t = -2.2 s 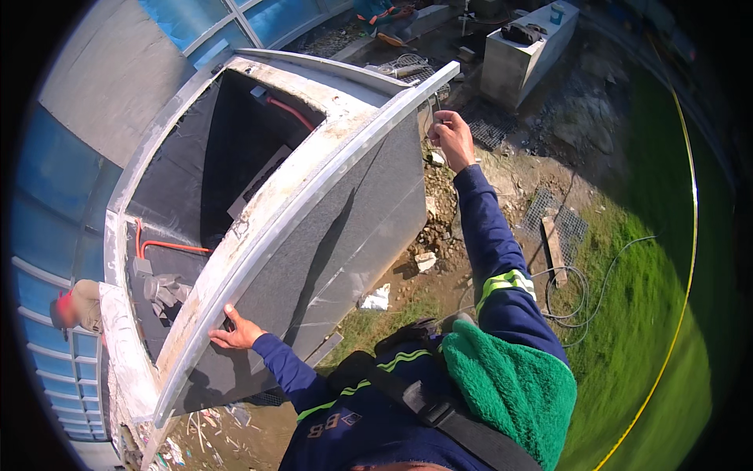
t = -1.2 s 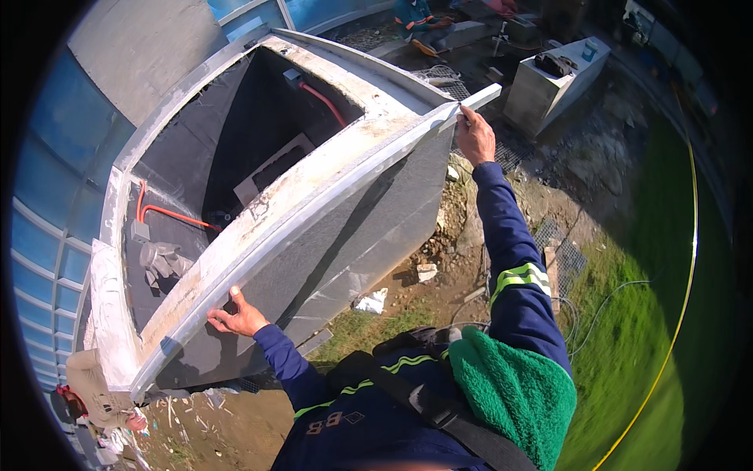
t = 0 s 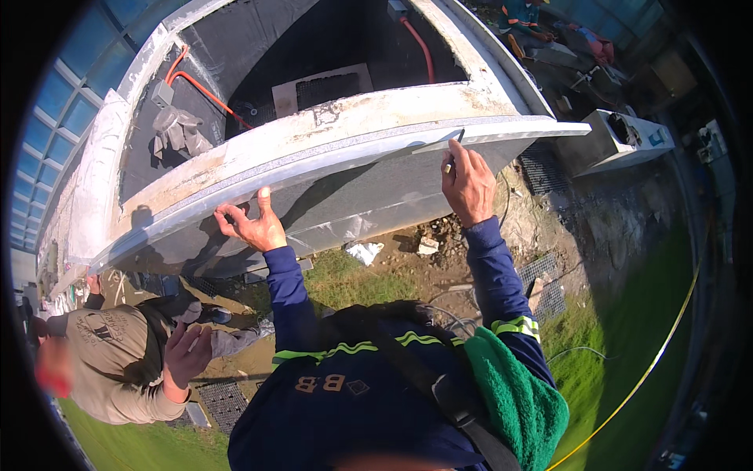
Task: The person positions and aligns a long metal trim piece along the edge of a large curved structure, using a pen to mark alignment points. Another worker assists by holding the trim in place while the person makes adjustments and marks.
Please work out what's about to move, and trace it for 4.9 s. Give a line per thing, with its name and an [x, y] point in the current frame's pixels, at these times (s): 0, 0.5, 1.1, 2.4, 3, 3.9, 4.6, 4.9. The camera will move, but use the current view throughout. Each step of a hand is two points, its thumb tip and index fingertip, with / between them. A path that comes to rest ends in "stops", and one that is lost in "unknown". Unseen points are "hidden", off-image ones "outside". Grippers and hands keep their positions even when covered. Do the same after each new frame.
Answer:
long silver metal trim bar: [313, 164] [276, 178] [269, 180] [239, 185] [235, 189] [240, 182] [249, 176] [249, 174]
thin black marking pen: [454, 152] [342, 179] [266, 197] [135, 321] stops
left hand: [267, 188]/[221, 202] [293, 281]/[299, 263] [270, 204]/[242, 205] [277, 181]/[225, 198] [280, 178]/[227, 196] stops
right hand: [449, 160]/[454, 141] [333, 196]/[329, 179] [250, 232]/[239, 210] [464, 284]/[465, 281] [461, 281]/[463, 278] [459, 289]/[466, 287] [432, 142]/[428, 145] [437, 134]/[429, 140]

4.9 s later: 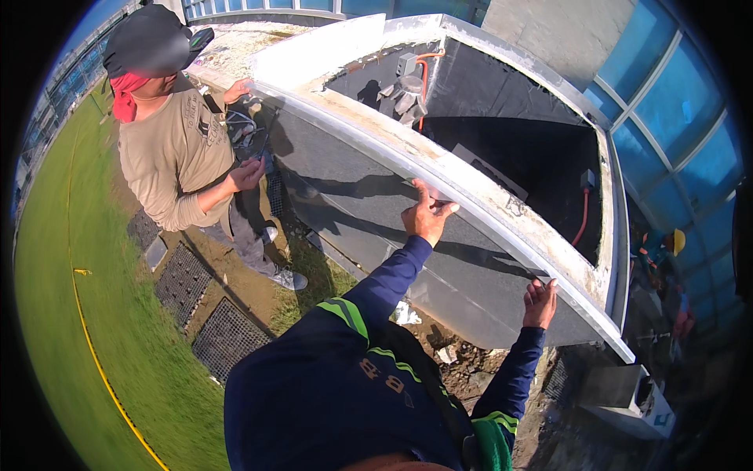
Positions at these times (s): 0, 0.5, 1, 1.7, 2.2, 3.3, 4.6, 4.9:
long silver metal trim bar: [438, 185] [432, 181] [393, 246] [358, 317] [319, 301] [276, 211] [269, 101] [284, 77]
left hand: [456, 207]/[415, 179] [454, 208]/[410, 184] [389, 233]/[386, 242] [328, 274]/[333, 269] [306, 311]/[319, 312] [274, 219]/[278, 224] [266, 90]/[270, 94] [295, 67]/[297, 71]
right hand: [556, 282]/[545, 282] [556, 279]/[549, 278] [509, 356]/[505, 344] [438, 423]/[446, 406] [397, 425]/[395, 409] [261, 282]/[303, 267] [224, 158]/[247, 164] [227, 133]/[243, 144]

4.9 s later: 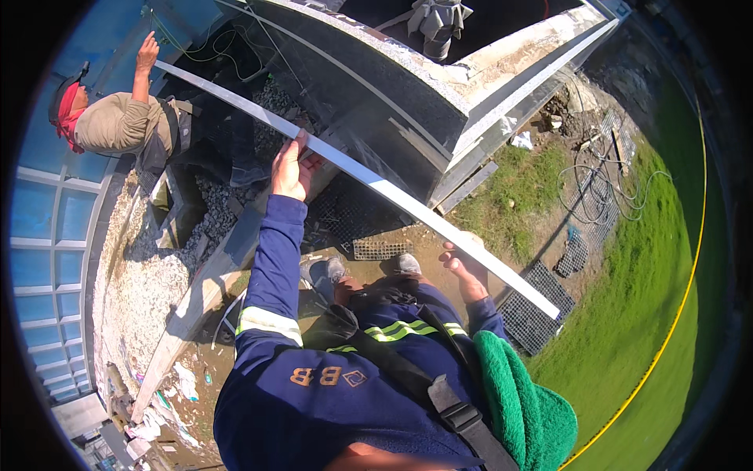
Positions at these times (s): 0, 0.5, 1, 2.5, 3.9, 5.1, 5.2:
long silver metal trim bar: [329, 153] [347, 114] [361, 102] [369, 89] [328, 60] [315, 50] [316, 51]
left hand: [299, 135]/[304, 136] [287, 71]/[296, 73] [283, 45]/[288, 48] [294, 34]/[298, 35] [338, 203]/[340, 184] [331, 242]/[326, 237] [331, 242]/[326, 237]
right hand: [448, 264]/[461, 234] [436, 197]/[454, 184] [428, 175]/[452, 170] [438, 169]/[451, 159] [465, 187]/[474, 180] [468, 186]/[481, 183] [469, 186]/[479, 182]

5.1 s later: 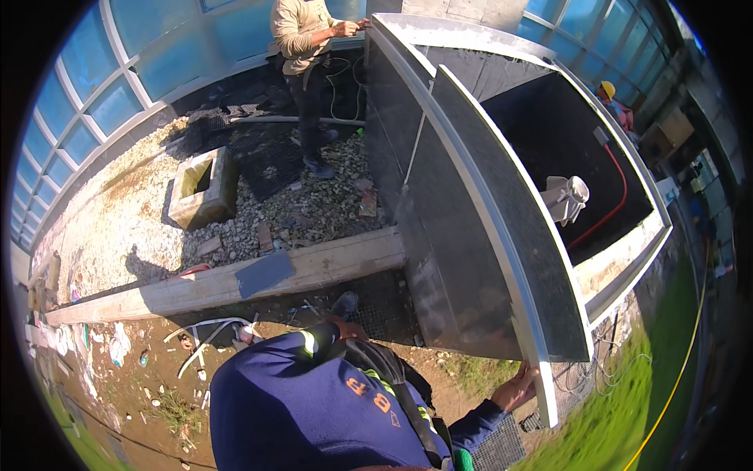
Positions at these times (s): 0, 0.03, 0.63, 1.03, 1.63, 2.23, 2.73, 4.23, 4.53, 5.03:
long silver metal trim bar: [467, 174] [468, 175] [474, 175] [478, 187] [479, 199] [483, 212] [485, 211] [480, 203] [489, 233] [504, 250]
thin black marking pen: [421, 28] [421, 28] [421, 28] [421, 28] [421, 28] [421, 28] [421, 28] [421, 28] [454, 148] [577, 391]
left hand: [361, 338]/[355, 328] [361, 338]/[355, 328] [365, 337]/[359, 328] [364, 336]/[358, 327] [362, 334]/[355, 327] [380, 272]/[377, 266] [418, 227]/[417, 213] [326, 88]/[335, 78] [363, 107]/[382, 98] [525, 352]/[531, 348]
right hand: [533, 367]/[536, 362] [533, 367]/[535, 362] [534, 365]/[535, 359] [534, 368]/[537, 361] [534, 367]/[537, 360] [533, 367]/[538, 361] [531, 368]/[535, 361] [529, 370]/[534, 364] [523, 366]/[531, 364] [522, 355]/[530, 353]

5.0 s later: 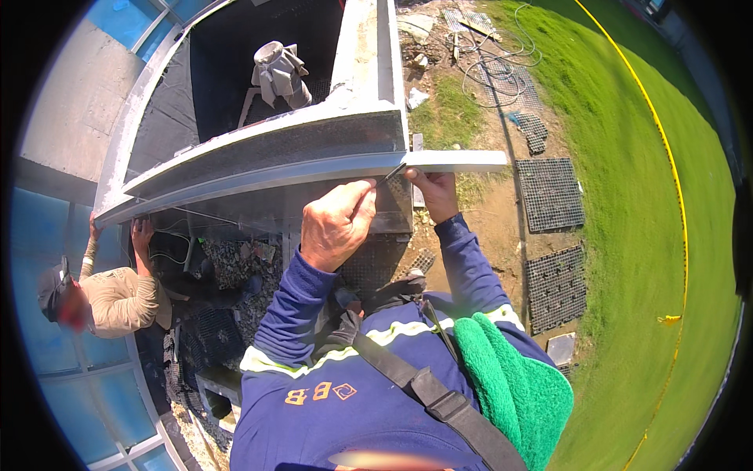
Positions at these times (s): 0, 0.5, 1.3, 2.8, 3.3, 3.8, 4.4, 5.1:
long silver metal trim bar: [277, 177] [283, 178] [234, 187] [263, 180] [249, 180] [223, 187] stops
thin black marking pen: [391, 175] [393, 172] [381, 176] [289, 185] [187, 206] [142, 219] [128, 240] hidden
left hand: [370, 194]/[369, 183] [376, 188]/[371, 181] [382, 196]/[371, 191] [290, 204]/[289, 201] [208, 211]/[205, 213] [161, 220]/[159, 220] [141, 239]/[142, 238] [175, 299]/[174, 301]
right hand: [406, 173]/[410, 160] [404, 173]/[408, 161] [419, 167]/[420, 155] [417, 169]/[421, 156] [434, 167]/[436, 157] [459, 167]/[459, 156] [460, 167]/[457, 158] [443, 165]/[444, 155]

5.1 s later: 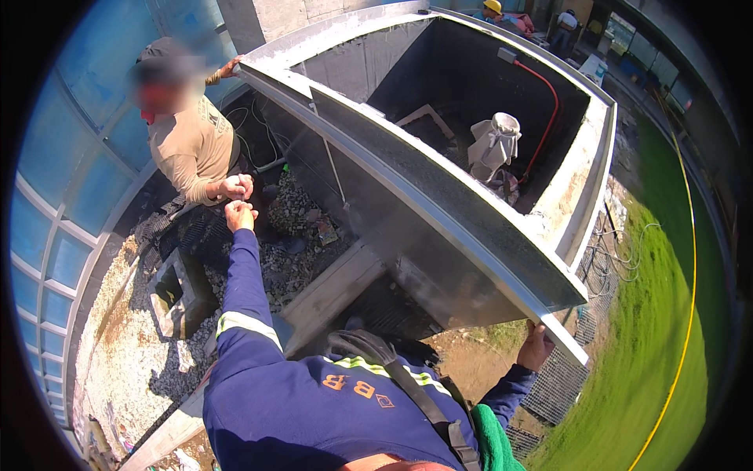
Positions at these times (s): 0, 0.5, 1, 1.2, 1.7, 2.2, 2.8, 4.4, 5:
long silver metal trim bar: [406, 191] [400, 199] [432, 240] [447, 226] [605, 77] hidden hidden hidden hidden
left hand: [245, 201]/[241, 201] [341, 189]/[348, 196] [387, 195]/[413, 206] [393, 185]/[436, 191] [548, 357]/[558, 332] [595, 360]/[600, 349] [637, 234]/[635, 224] [608, 100]/[602, 97] [594, 90]/[588, 88]
right hand: [541, 327]/[546, 319] [532, 333]/[540, 326] [564, 366]/[563, 343] [599, 340]/[586, 306] [622, 361]/[619, 355] [574, 363]/[567, 363] [592, 351]/[590, 355] [611, 152]/[610, 155] [596, 126]/[597, 127]

